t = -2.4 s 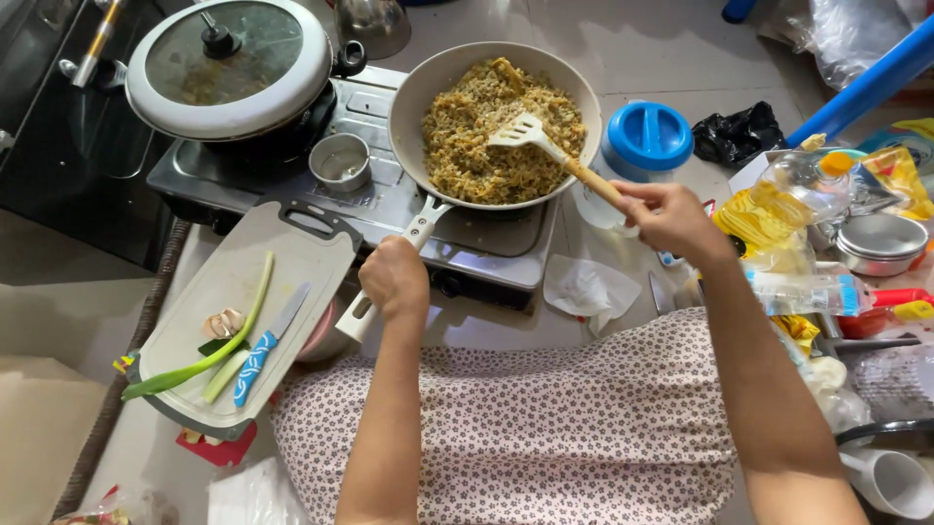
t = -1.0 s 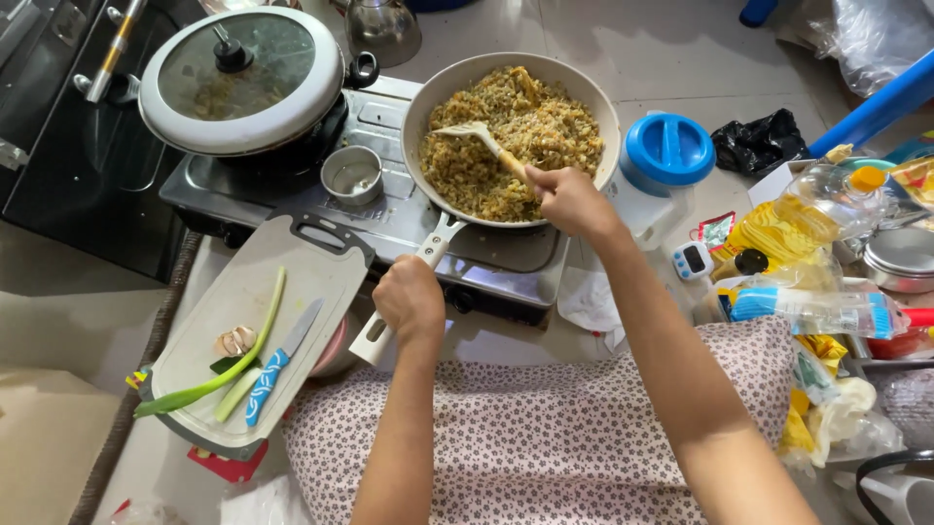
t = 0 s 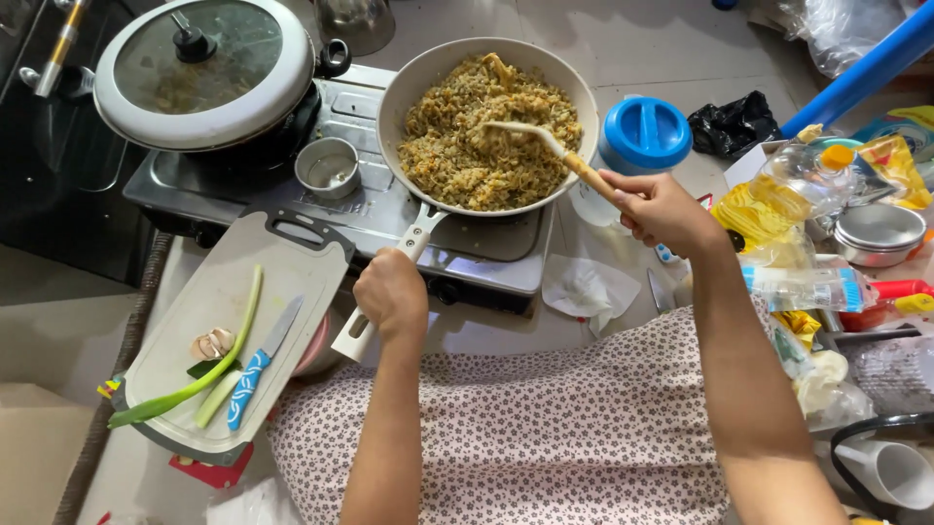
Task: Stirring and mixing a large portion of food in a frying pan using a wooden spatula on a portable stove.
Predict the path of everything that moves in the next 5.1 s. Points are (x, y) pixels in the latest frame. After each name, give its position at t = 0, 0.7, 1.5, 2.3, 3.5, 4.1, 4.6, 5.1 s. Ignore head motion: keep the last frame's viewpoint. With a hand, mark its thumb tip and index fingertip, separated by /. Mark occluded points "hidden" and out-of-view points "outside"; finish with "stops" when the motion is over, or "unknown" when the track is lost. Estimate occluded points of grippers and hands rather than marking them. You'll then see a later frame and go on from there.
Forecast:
white slotted spatula with wooden handle: (571, 160) (496, 155) (595, 138) (514, 146) (518, 164) (472, 98) (550, 166) (601, 163)
right hand: (618, 194)/(602, 168) (531, 175)/(510, 163) (654, 146)/(627, 141) (605, 130)/(573, 122) (572, 197)/(560, 175) (495, 139)/(505, 135) (599, 198)/(593, 185) (669, 187)/(643, 173)

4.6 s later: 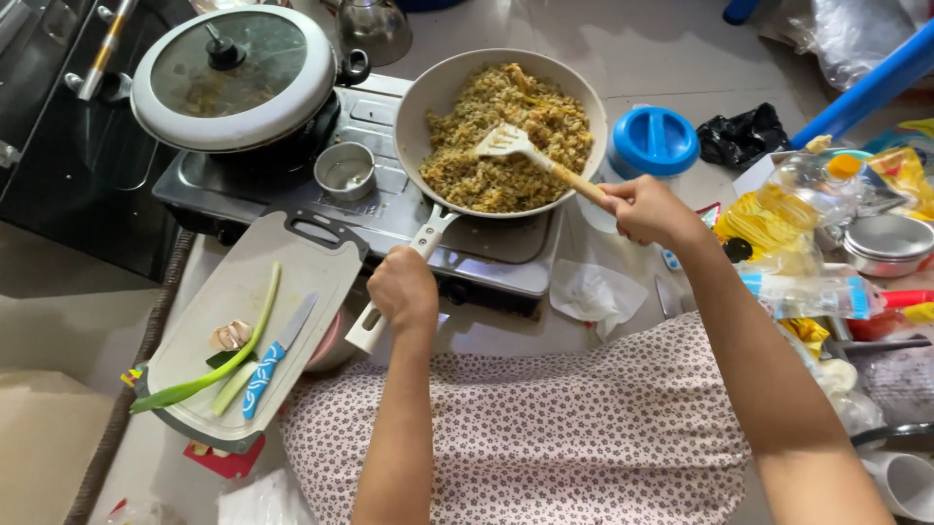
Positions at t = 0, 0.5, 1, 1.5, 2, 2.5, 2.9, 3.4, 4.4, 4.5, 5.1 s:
white slotted spatula with wooden handle: (560, 172) (609, 169) (524, 186) (542, 182) (547, 133) (533, 150) (590, 144) (568, 77) (595, 194) (608, 174) (569, 110)
right hand: (607, 203)/(601, 192) (675, 193)/(650, 180) (547, 230)/(533, 188) (551, 190)/(544, 186) (570, 133)/(559, 134) (543, 151)/(534, 149) (620, 150)/(612, 156) (608, 62)/(592, 71) (622, 235)/(611, 226) (634, 210)/(622, 205) (604, 99)/(593, 103)

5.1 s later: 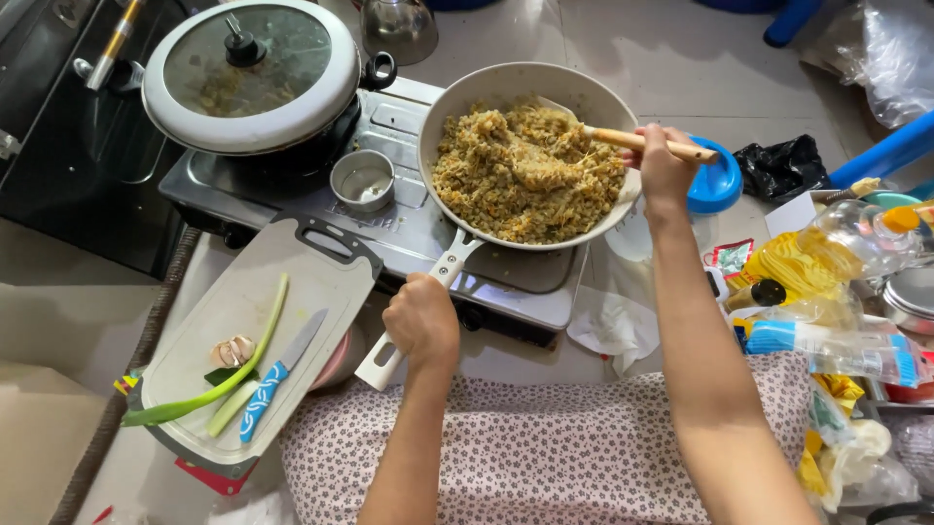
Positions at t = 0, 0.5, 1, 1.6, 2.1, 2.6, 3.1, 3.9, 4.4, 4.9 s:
white slotted spatula with wooden handle: (610, 136) (561, 207) (585, 249) (587, 249) (589, 249) (595, 251) (641, 246) (597, 198) (511, 155) (573, 230)
right hand: (649, 128)/(637, 130) (566, 245)/(558, 237) (585, 303)/(578, 289) (591, 304)/(582, 290) (594, 305)/(587, 291) (600, 304)/(592, 291) (664, 289)/(651, 282) (604, 219)/(596, 214) (520, 194)/(508, 184) (589, 273)/(579, 276)

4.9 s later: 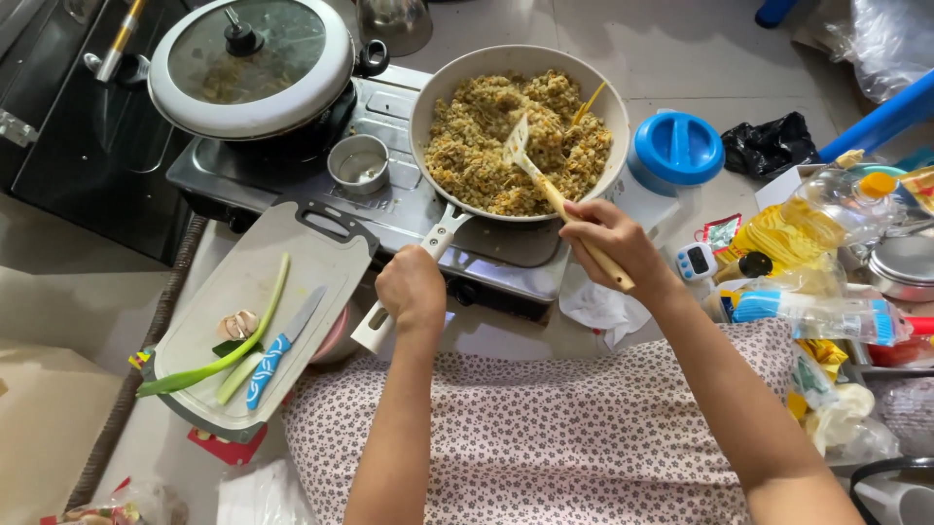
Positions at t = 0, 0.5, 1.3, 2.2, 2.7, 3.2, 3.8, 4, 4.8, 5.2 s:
white slotted spatula with wooden handle: (553, 194) (557, 210) (559, 156) (577, 148) (532, 205) (519, 148) (612, 148) (603, 113) (546, 177) (665, 145)
right hand: (569, 235)/(560, 237) (603, 250)/(577, 231) (623, 180)/(610, 158) (620, 183)/(615, 160) (594, 215)/(581, 203) (560, 171)/(545, 159) (656, 181)/(641, 176) (625, 143)/(626, 134) (591, 202)/(582, 191) (745, 177)/(708, 149)

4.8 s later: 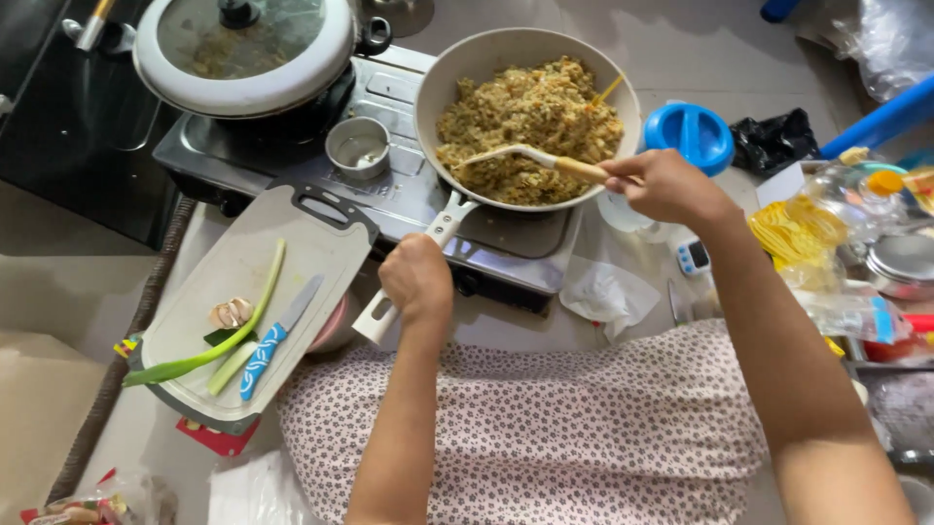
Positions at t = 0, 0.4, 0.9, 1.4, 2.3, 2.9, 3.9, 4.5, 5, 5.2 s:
white slotted spatula with wooden handle: (562, 163) (687, 132) (666, 165) (567, 182) (623, 157) (544, 163) (604, 164) (568, 75) (533, 154) (564, 152)
right hand: (609, 191)/(598, 179) (769, 168)/(731, 138) (727, 177)/(703, 164) (610, 209)/(585, 192) (682, 192)/(643, 167) (606, 178)/(582, 160) (644, 198)/(640, 173) (594, 88)/(586, 85) (586, 173)/(564, 157) (638, 183)/(603, 155)

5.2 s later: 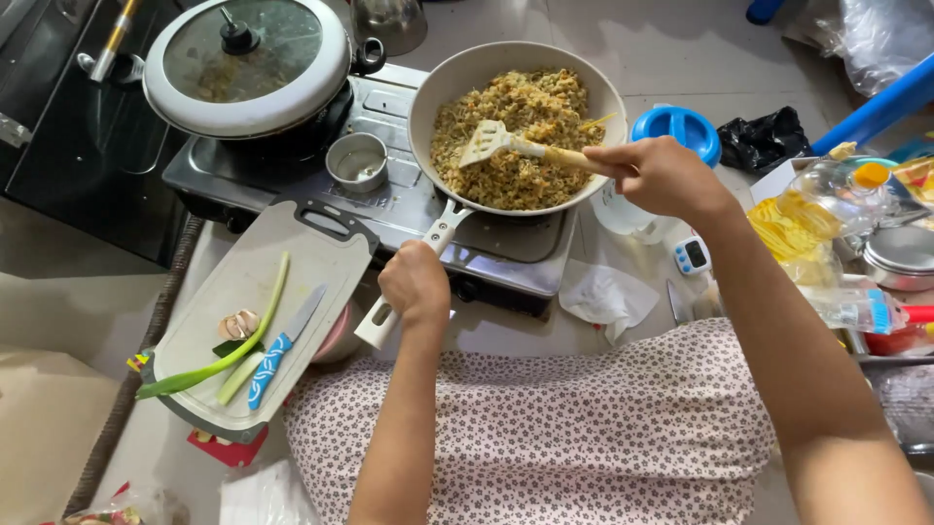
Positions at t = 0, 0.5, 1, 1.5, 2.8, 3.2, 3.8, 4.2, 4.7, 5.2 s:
white slotted spatula with wooden handle: (550, 153) (497, 167) (570, 136) (539, 199) (597, 140) (574, 179) (639, 170) (564, 199) (589, 193) (566, 51)
right hand: (622, 180)/(588, 155) (525, 189)/(517, 177) (615, 166)/(605, 140) (592, 205)/(572, 194) (607, 197)/(615, 185) (621, 223)/(615, 191) (669, 171)/(689, 190) (595, 229)/(593, 213) (627, 193)/(618, 190) (602, 52)/(592, 50)

